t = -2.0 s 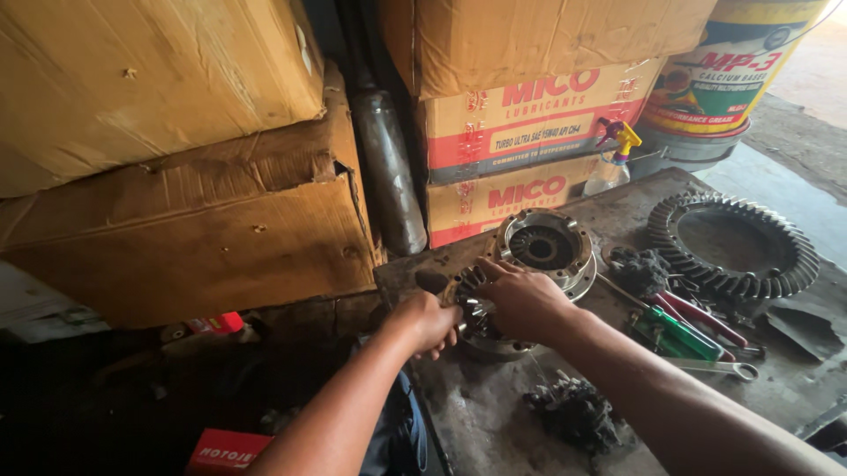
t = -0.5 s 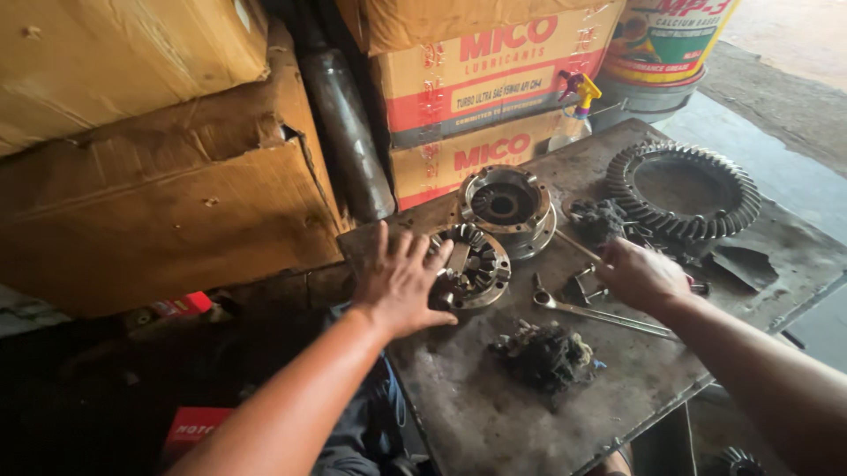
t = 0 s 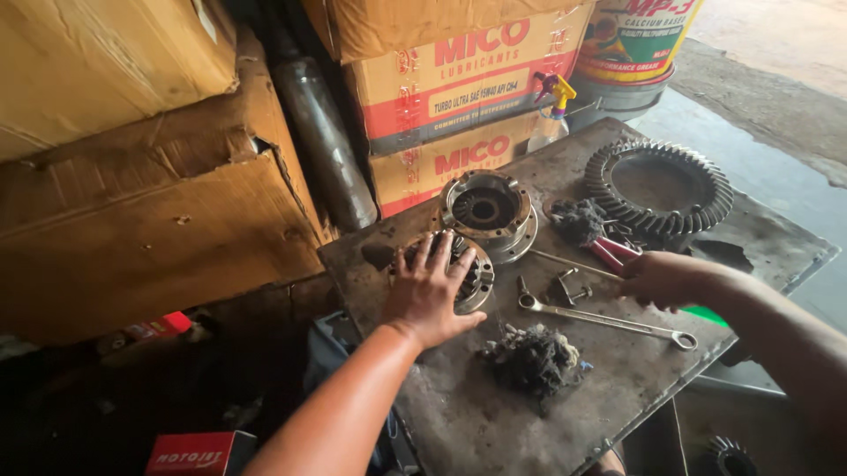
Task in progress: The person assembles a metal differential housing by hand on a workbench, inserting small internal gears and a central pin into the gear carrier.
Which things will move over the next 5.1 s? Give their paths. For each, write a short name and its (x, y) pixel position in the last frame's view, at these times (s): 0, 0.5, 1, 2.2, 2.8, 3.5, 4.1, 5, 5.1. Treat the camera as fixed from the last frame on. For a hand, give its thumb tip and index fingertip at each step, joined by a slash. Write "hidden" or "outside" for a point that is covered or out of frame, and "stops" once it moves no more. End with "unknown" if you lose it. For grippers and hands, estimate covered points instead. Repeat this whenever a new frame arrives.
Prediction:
differential case half with bolt holes: (450, 274) (450, 274) (430, 279) (418, 265) (416, 263) (410, 262) (414, 258) (409, 263) (409, 263)
green-handled screwdriver: (638, 283) (550, 267) (485, 275) (551, 334) (529, 361) (567, 317) (508, 356) (566, 364) (566, 364)
cross pin with two small bevel gears: (446, 258) (446, 258) (446, 258) (410, 257) (407, 255) (408, 252) (415, 246) (409, 251) (408, 248)
left hand: (482, 321)/(471, 248) (442, 248)/(393, 235) (423, 254)/(402, 245) (431, 282)/(411, 248) (413, 314)/(417, 252) (432, 307)/(423, 247) (443, 299)/(427, 244) (391, 237)/(389, 233) (390, 242)/(395, 227)
right hand: (619, 293)/(623, 297) (519, 285)/(506, 255) (471, 265)/(471, 258) (540, 338)/(542, 332) (530, 368)/(530, 366) (545, 319)/(540, 306) (496, 344)/(492, 345) (437, 250)/(443, 230) (426, 252)/(435, 231)

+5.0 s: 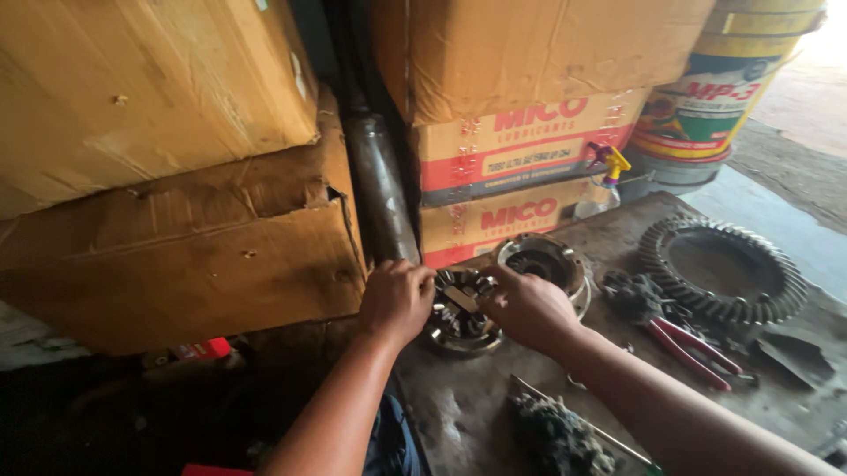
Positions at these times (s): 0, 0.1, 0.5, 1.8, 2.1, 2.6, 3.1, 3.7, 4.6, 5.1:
cross pin with two small bevel gears: (461, 299) (460, 297) (445, 290) (489, 395) (480, 398) (488, 395) (486, 397) (491, 403) (490, 365) (494, 360)
left hand: (434, 278)/(432, 274) (433, 284)/(438, 269) (418, 290)/(439, 268) (452, 398)/(474, 351) (448, 400)/(474, 357) (498, 427)/(476, 364) (520, 437)/(488, 393) (501, 457)/(534, 396) (518, 407)/(509, 351) (524, 392)/(508, 342)
right hand: (480, 298)/(486, 277) (469, 298)/(478, 277) (458, 312)/(454, 275) (495, 410)/(481, 382) (488, 420)/(476, 387) (552, 425)/(534, 393) (592, 429)/(584, 417) (528, 371)/(517, 348) (533, 373)/(525, 349) (530, 368)/(538, 346)

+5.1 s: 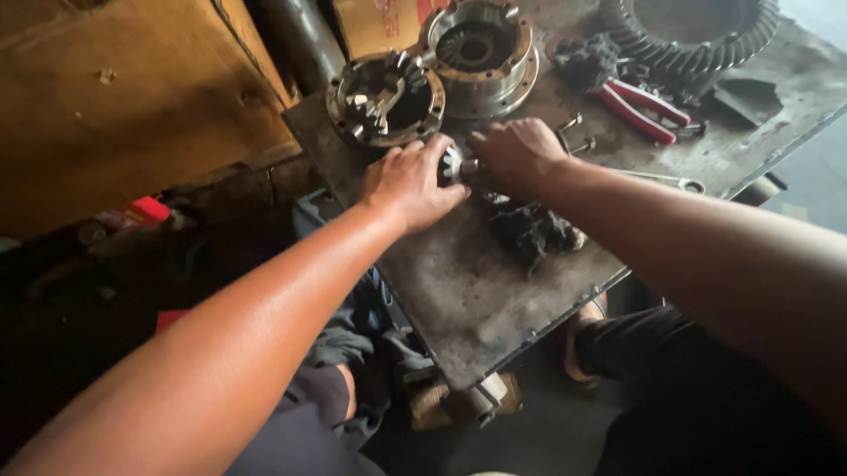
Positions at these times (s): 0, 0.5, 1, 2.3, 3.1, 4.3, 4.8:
cross pin with two small bevel gears: (431, 165) (430, 164) (429, 159) (430, 163) (430, 168) (413, 167) (413, 170)
round thrust washer: (474, 154) (475, 155) (477, 156) (470, 163) (471, 169) hidden (469, 172)
right hand: (473, 171)/(482, 147) (480, 163)/(480, 140) (480, 158)/(472, 147) (474, 177)/(461, 153) (472, 189)/(464, 164) (475, 216)/(470, 196) (478, 159)/(488, 162)

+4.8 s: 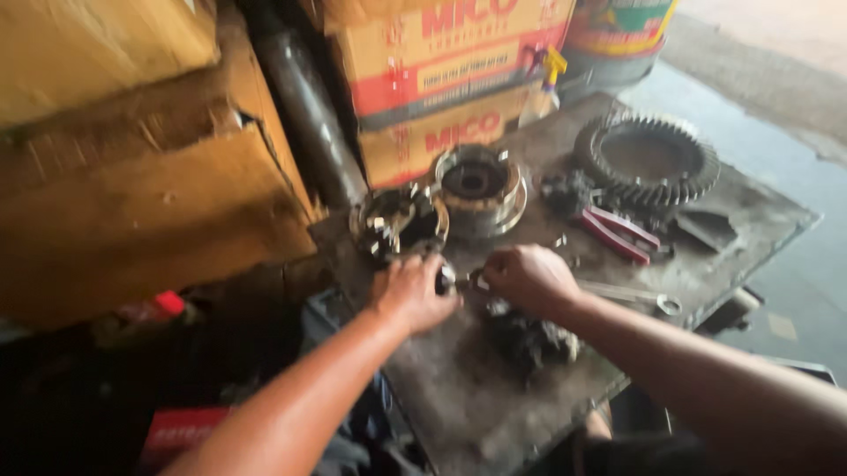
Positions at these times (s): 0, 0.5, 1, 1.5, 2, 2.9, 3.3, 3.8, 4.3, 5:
cross pin with two small bevel gears: (426, 276) (430, 279) (427, 278) (429, 281) (429, 281) (429, 282) (433, 283) (454, 303) (440, 307) (440, 307)
round thrust washer: (476, 280) (471, 284) (469, 283) (467, 283) (463, 285) (461, 283) (463, 287) (482, 311) hidden hidden
left hand: (460, 297)/(440, 256) (460, 299)/(437, 265) (461, 302)/(440, 267) (460, 303)/(438, 266) (461, 303)/(439, 268) (466, 306)/(442, 263) (466, 311)/(442, 270) (478, 335)/(472, 282) (406, 228)/(380, 198) (406, 254)/(379, 228)
right hand: (484, 269)/(492, 271) (472, 279)/(470, 279) (484, 310)/(476, 297) (473, 274)/(482, 280) (466, 286)/(469, 270) (461, 268)/(464, 271) (470, 273)/(471, 283) (479, 234)/(481, 236) (430, 231)/(438, 208) (427, 238)/(409, 192)

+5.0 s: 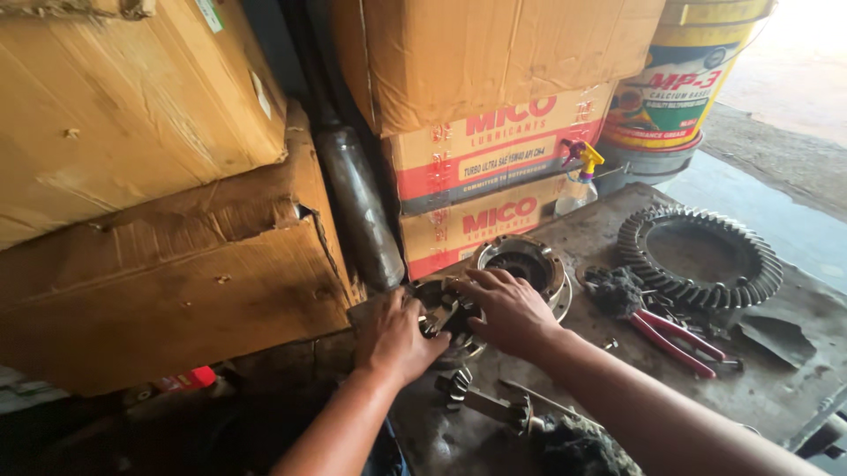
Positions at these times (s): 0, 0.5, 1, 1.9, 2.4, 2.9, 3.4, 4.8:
left hand: (447, 339)/(420, 310) (445, 328)/(418, 307) (439, 326)/(420, 317) (442, 331)/(424, 289) (434, 346)/(400, 309) (418, 341)/(413, 314) (418, 336)/(415, 310) (404, 311)/(394, 320)
right hand: (470, 324)/(453, 277) (455, 308)/(441, 292) (452, 313)/(439, 295) (448, 337)/(447, 309) (444, 340)/(444, 320) (445, 337)/(444, 319) (446, 328)/(441, 312) (478, 331)/(482, 343)

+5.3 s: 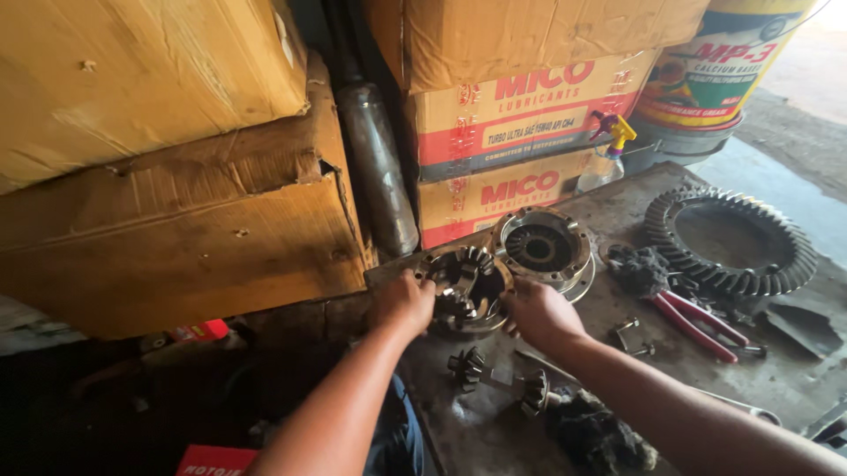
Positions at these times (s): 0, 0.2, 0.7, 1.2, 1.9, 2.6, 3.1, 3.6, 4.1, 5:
differential case half with bolt holes: (463, 288) (457, 287) (471, 292) (462, 283) (454, 269) (455, 271) (456, 270) (455, 269) (453, 271) (455, 280)
green-handled screwdriver: (596, 391) (596, 391) (596, 391) (596, 391) (638, 344) (640, 333) (637, 332) (600, 370) (577, 370) (608, 387)
cross pin with two small bevel gears: (463, 283) (457, 278) (467, 285) (463, 274) (451, 262) (450, 264) (452, 262) (450, 260) (448, 261) (448, 271)
left hand: (428, 278)/(413, 282) (425, 283)/(413, 300) (455, 292)/(422, 308) (470, 336)/(471, 264) (484, 288)/(460, 258) (483, 291)/(468, 267) (483, 290)/(469, 268) (483, 289)/(468, 269) (482, 288)/(468, 270) (485, 296)/(472, 276)
right hand: (500, 293)/(501, 294) (495, 288)/(512, 274) (522, 287)/(523, 277) (606, 377)/(615, 365) (608, 347)/(589, 334) (603, 343)/(585, 320) (601, 335)/(587, 315) (579, 372)/(557, 339) (564, 372)/(569, 367) (515, 260)/(520, 258)

